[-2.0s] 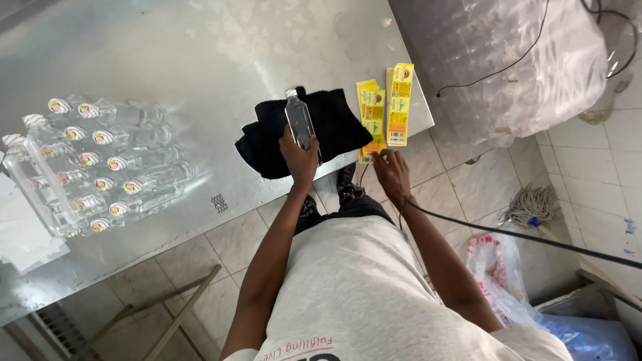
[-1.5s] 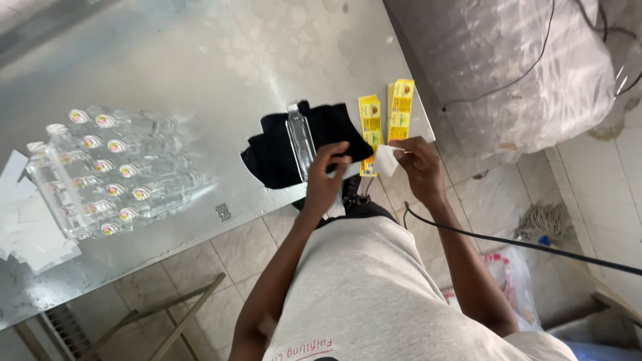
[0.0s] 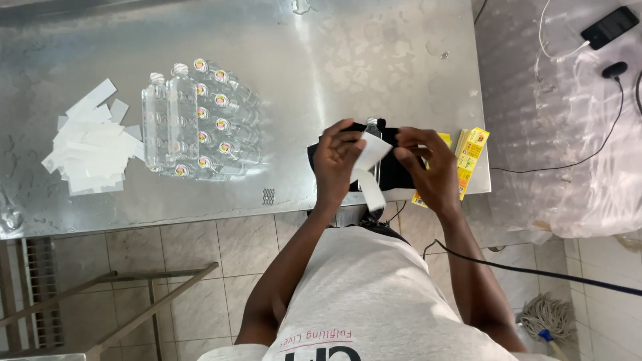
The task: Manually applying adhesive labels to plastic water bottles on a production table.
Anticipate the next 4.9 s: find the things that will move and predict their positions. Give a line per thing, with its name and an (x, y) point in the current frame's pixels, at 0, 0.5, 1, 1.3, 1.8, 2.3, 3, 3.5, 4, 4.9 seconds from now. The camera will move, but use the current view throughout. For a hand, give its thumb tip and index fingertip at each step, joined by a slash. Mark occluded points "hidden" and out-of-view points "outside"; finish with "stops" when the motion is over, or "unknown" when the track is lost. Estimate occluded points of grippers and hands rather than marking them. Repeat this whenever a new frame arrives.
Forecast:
clear plastic water bottle: (372, 130) (372, 130) (372, 130) (372, 130) (372, 130) (372, 130) (372, 130) (372, 130) (372, 130) (369, 157)
yellow adhesive label: (370, 189) (356, 162) (311, 178) (320, 176) (346, 181) (347, 187) (363, 187) (369, 182) (367, 183) (364, 178)
white label backing strip: (371, 152) (324, 176) (283, 197) (182, 220) (103, 155) hidden hidden hidden hidden hidden
left hand: (360, 141)/(346, 119) (345, 175)/(346, 156) (266, 191)/(273, 187) (154, 241)/(160, 237) (116, 168)/(96, 166) (324, 188)/(335, 177) (349, 183)/(344, 180) (360, 182)/(352, 182) (357, 183)/(347, 180) (356, 177)/(347, 178)
right hand: (394, 150)/(400, 140) (357, 171)/(360, 170) (306, 194)/(306, 189) (344, 167)/(341, 163) (367, 179)/(367, 175) (351, 185)/(348, 177) (386, 219)/(383, 206) (386, 184)/(386, 183) (379, 180)/(383, 182) (364, 181)/(381, 179)

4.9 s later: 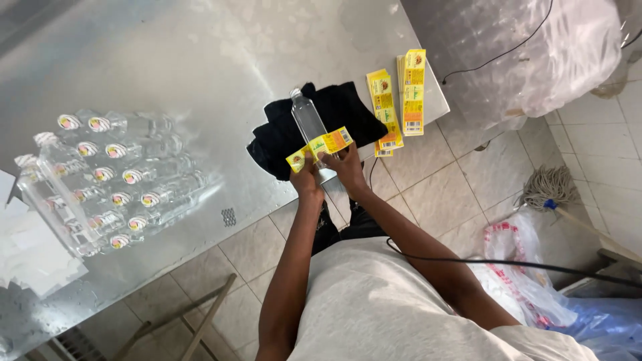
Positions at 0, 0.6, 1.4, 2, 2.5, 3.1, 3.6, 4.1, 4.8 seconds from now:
clear plastic water bottle: (312, 126) (272, 181) (271, 213) outside outside outside hidden hidden hidden
clear plastic water bottle: (70, 189) (70, 189) (70, 189) (70, 189) (70, 189) (70, 189) (70, 189) (70, 189) (128, 164)
yellow adhesive label: (319, 147) (309, 174) (236, 295) outside outside outside hidden hidden hidden
left hand: (311, 149)/(303, 154) (257, 165)/(243, 155) (306, 221)/(233, 204) (202, 349)/outside outside outside outside (125, 184)/(66, 183) (164, 186)/(123, 190)
right hand: (317, 155)/(336, 142) (313, 198)/(333, 148) (290, 228)/(278, 198) outside outside (240, 271)/(225, 253) (238, 263)/(231, 256) (347, 213)/(346, 205) (403, 140)/(399, 133)

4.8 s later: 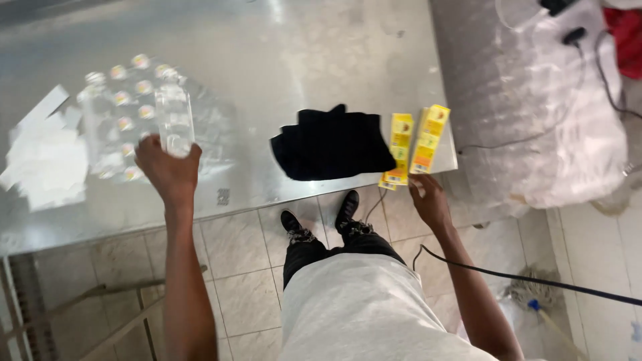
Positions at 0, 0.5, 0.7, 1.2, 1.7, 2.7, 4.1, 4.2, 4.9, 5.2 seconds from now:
clear plastic water bottle: (175, 115) (316, 129) (325, 130) stops
yellow adhesive label: (399, 148) (399, 148) (401, 148) (360, 185) (346, 169) (338, 178) (327, 160) (326, 170) (307, 141) (316, 153)
white label backing strip: hidden hidden hidden hidden hidden (346, 149) (12, 155) (16, 148) hidden hidden
left hand: (195, 144)/(161, 134) (332, 144)/(310, 143) (337, 149)/(313, 143) (343, 164)/(347, 158) (331, 154)/(336, 149) (318, 144)/(317, 134) outside/(0, 189) (15, 169)/(23, 182) (302, 183)/(296, 161) (313, 169)/(300, 157)
right hand: (413, 181)/(411, 174) (394, 180)/(392, 166) (399, 184)/(393, 178) (351, 167)/(365, 136) (337, 160)/(340, 147) (363, 145)/(365, 146) (340, 159)/(342, 154) (347, 168)/(351, 164) (292, 177)/(298, 152) (316, 183)/(314, 171)

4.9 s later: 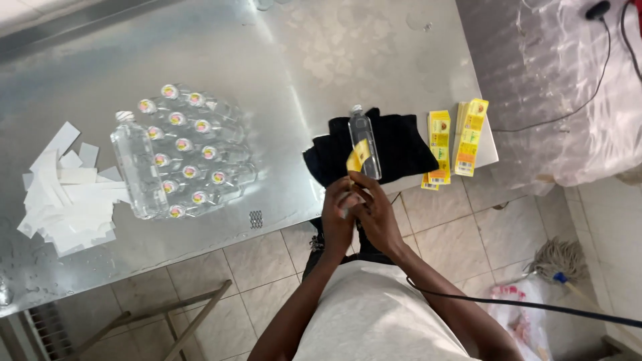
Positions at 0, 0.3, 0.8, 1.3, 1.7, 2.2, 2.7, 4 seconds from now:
clear plastic water bottle: (364, 140) (364, 140) (364, 140) (364, 140) (364, 140) (364, 140) (363, 142) (349, 195)
yellow adhesive label: (358, 156) (365, 166) (378, 188) (371, 165) (368, 162) (367, 162) (368, 164) (385, 209)
left hand: (359, 201)/(345, 177) (363, 183)/(345, 172) (373, 180)/(361, 155) (365, 174)/(361, 178) (358, 165)/(349, 166) (358, 163)/(353, 165) (362, 169)/(355, 169) (367, 183)/(335, 169)
right hand: (352, 198)/(355, 171) (375, 200)/(369, 187) (379, 178)/(384, 169) (384, 162)/(384, 162) (375, 156)/(380, 158) (372, 155)/(377, 159) (368, 169)/(378, 158) (389, 221)/(381, 189)

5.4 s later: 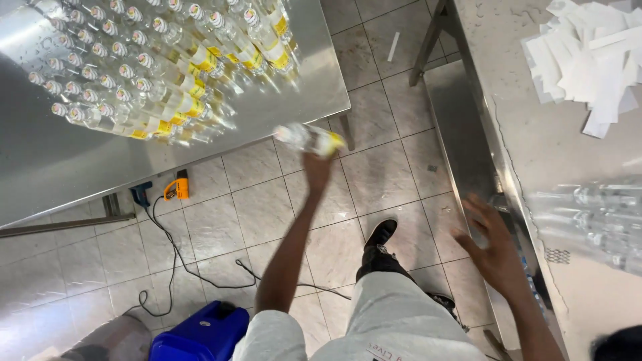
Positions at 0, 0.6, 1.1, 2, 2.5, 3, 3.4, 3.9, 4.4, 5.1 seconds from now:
left hand: (339, 148)/(312, 126) (224, 45)/(200, 53) (550, 164)/(553, 149) outside outside outside outside outside outside outside
right hand: (454, 233)/(464, 204) (528, 278)/(543, 267) outside outside outside outside outside outside outside outside

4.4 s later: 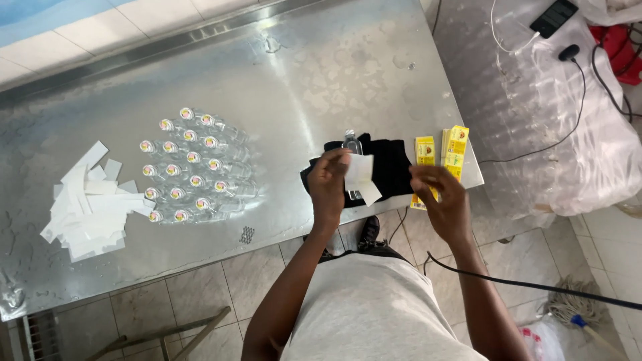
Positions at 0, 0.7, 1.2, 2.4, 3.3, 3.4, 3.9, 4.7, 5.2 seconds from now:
yellow adhesive label: (366, 191) (371, 182) (298, 205) (343, 187) (373, 186) (378, 191) (362, 183) stops
white label backing strip: (359, 167) (293, 207) (261, 226) hidden hidden hidden hidden hidden hidden
left hand: (347, 158)/(348, 152) (365, 197)/(368, 176) (229, 239)/(230, 233) (257, 231)/(279, 232) (353, 201)/(351, 196) (354, 202)/(351, 198) (346, 196)/(346, 193) (353, 192)/(345, 191) (353, 191)/(348, 192)
right hand: (407, 186)/(408, 176) (370, 190)/(372, 187) (350, 192)/(348, 187) (381, 186)/(378, 180) (391, 227)/(380, 221) (399, 223)/(390, 212) (410, 207)/(407, 190) (367, 187)/(378, 185) (365, 187)/(378, 187)

